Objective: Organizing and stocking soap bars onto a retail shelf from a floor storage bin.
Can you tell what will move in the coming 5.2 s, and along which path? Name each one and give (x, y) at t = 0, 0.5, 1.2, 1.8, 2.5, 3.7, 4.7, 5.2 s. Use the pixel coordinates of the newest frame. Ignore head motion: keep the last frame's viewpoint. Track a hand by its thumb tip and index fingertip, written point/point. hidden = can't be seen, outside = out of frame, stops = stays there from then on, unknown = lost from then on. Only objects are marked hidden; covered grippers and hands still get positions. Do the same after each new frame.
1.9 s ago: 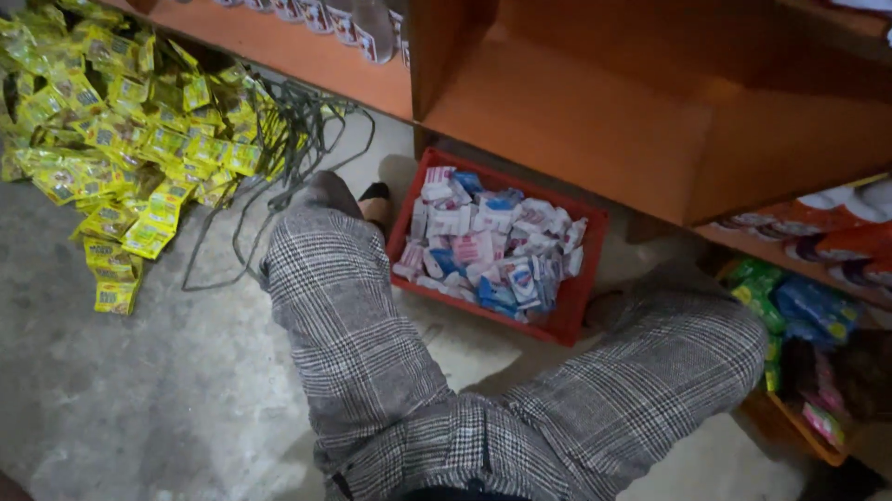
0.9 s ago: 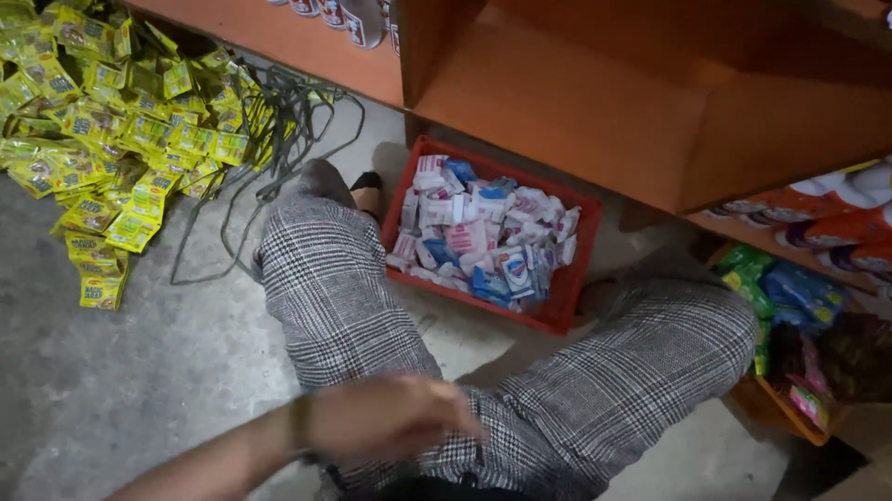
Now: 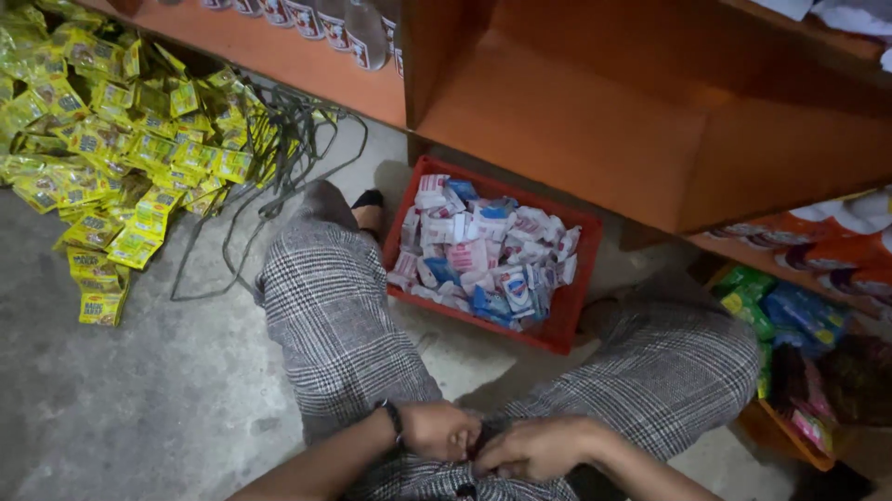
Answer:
white and pink wrapped soap bar: hidden hidden hidden hidden (504, 243) (508, 219) (539, 222) (538, 235)
left hand: (462, 455)/(465, 445) (497, 429)/(481, 429) (476, 249)/(474, 253) (489, 261)/(483, 255) (503, 267)/(485, 242) (503, 209)/(496, 189) (516, 215)/(520, 220) (517, 214)/(511, 229)
right hand: (506, 476)/(476, 476) (514, 294)/(513, 291) (548, 267)/(544, 259) (545, 259)/(549, 247) (516, 254)/(525, 239) (600, 256)/(593, 230) (571, 234)/(554, 232) (563, 249)/(553, 231)

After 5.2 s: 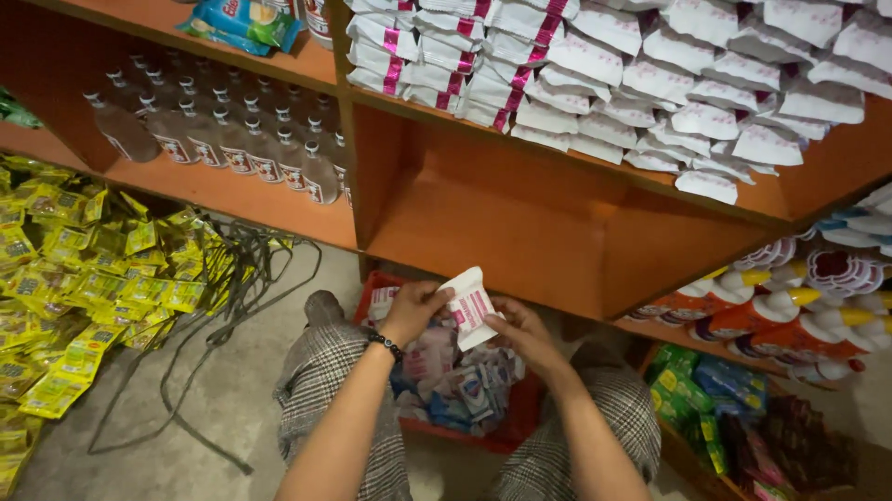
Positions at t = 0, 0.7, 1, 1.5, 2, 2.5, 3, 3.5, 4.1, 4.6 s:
white and pink wrapped soap bar: (470, 308) (473, 298) (479, 296) (516, 285) (754, 258) (772, 200) (770, 189) (779, 183) (771, 187) (772, 195)
left hand: (450, 292)/(447, 305) (467, 311)/(465, 300) (469, 317)/(464, 292) (496, 303)/(490, 278) (709, 306)/(721, 244) (751, 264)/(746, 194) (759, 257)/(740, 196) (782, 243)/(741, 187) (772, 255)/(737, 198) (506, 304)/(504, 282)
right hand: (490, 318)/(483, 304) (489, 313)/(483, 299) (484, 322)/(484, 299) (515, 316)/(510, 304) (736, 289)/(746, 280) (777, 234)/(806, 216) (779, 229)/(791, 209) (785, 223)/(794, 201) (771, 228)/(781, 207) (625, 280)/(630, 283)

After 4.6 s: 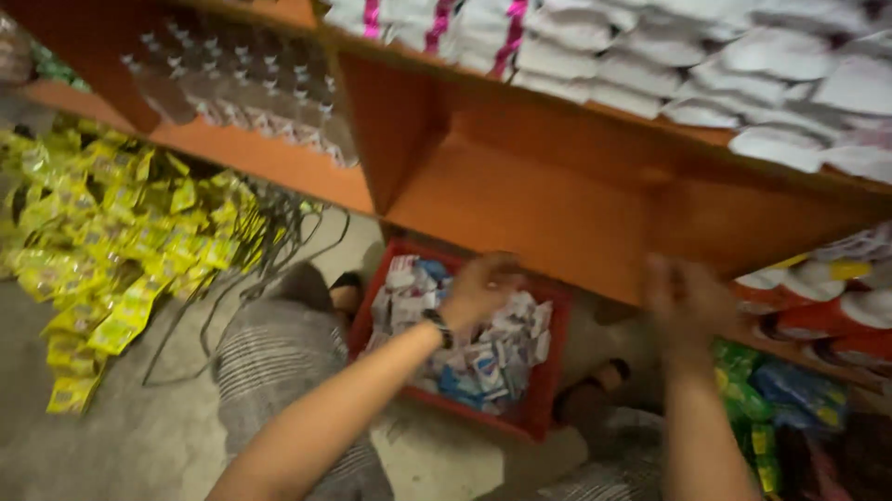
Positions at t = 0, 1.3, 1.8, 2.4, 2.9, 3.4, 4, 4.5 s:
white and pink wrapped soap bar: hidden hidden (478, 302) (530, 306) (608, 267) (809, 224) (870, 166) (891, 147)
left hand: (518, 283)/(519, 258) (473, 367)/(476, 340) (473, 311)/(465, 304) (515, 312)/(516, 285) (583, 296)/(581, 272) (758, 244)/(759, 227) (817, 179)/(800, 179) (824, 161)/(831, 148)
right hand: (656, 263)/(664, 267) (496, 347)/(494, 342) (493, 326)/(495, 326) (559, 289)/(559, 295) (652, 259)/(655, 258) (789, 270)/(836, 253) (853, 235)/(888, 223) (844, 210)/outside

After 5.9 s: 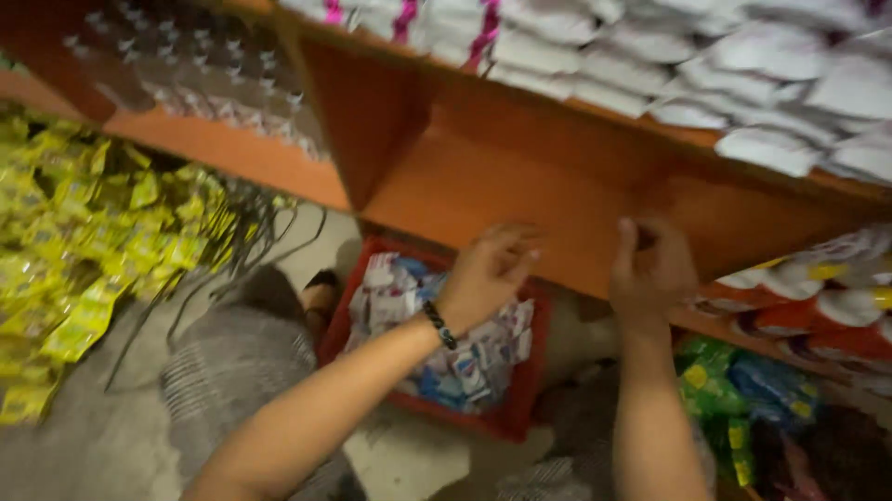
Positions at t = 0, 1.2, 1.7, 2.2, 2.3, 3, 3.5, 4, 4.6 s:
white and pink wrapped soap bar: hidden hidden hidden (471, 283) (465, 256) (510, 265) (482, 269) (480, 262) (478, 281)
left hand: (535, 254)/(541, 231) (463, 315)/(463, 320) (481, 334)/(483, 322) (466, 282)/(477, 288) (466, 255)/(476, 256) (505, 272)/(516, 259) (453, 234)/(470, 261) (454, 220)/(457, 252) (471, 237)/(462, 258)
right hand: (627, 222)/(642, 222) (509, 335)/(504, 319) (492, 335)/(491, 322) (459, 303)/(461, 294) (467, 295)/(468, 288) (542, 248)/(526, 254) (510, 249)/(495, 263) (514, 243)/(502, 254) (490, 267)/(488, 265)

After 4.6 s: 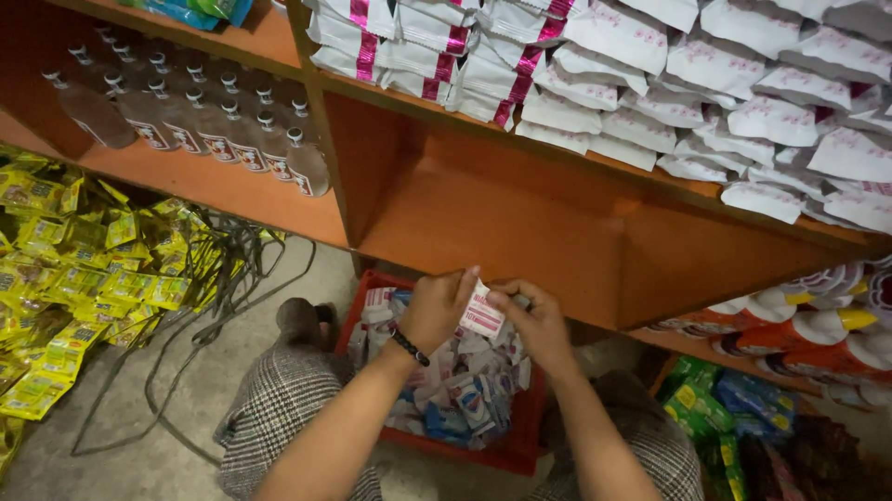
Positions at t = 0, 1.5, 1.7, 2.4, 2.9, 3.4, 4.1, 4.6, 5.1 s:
white and pink wrapped soap bar: (482, 312) (758, 272) (863, 266) outside outside outside outside stops
left hand: (476, 270)/(466, 290) (695, 301)/(703, 286) (776, 289)/(789, 270) (845, 212)/(851, 193) (849, 206)/(873, 172) (851, 211)/(879, 165) (854, 270)/(887, 222) unknown
right hand: (493, 297)/(489, 295) (728, 319)/(739, 320) (820, 315)/(838, 313) (883, 254)/outside (840, 225)/outside (825, 216)/outside (848, 239)/outside (798, 239)/(837, 226) (747, 248)/(776, 234)

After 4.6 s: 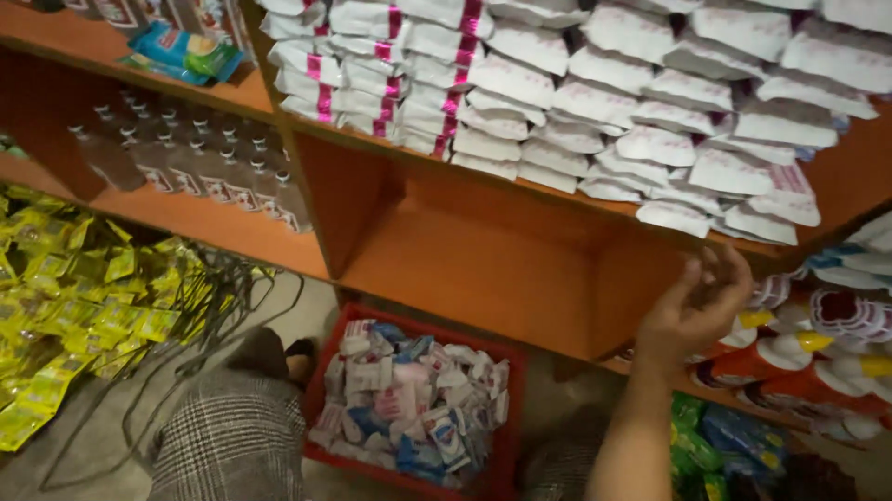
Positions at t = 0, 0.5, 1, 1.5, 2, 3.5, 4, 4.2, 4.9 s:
white and pink wrapped soap bar: hidden hidden hidden hidden hidden (415, 349) (441, 327) stops
right hand: (696, 261)/(727, 249) (661, 272)/(684, 259) (486, 325)/(494, 318) (434, 369)/(429, 362) (415, 383)/(408, 393) (421, 327)/(427, 333) (471, 325)/(461, 330) (476, 313)/(459, 324) (476, 311)/(461, 335)

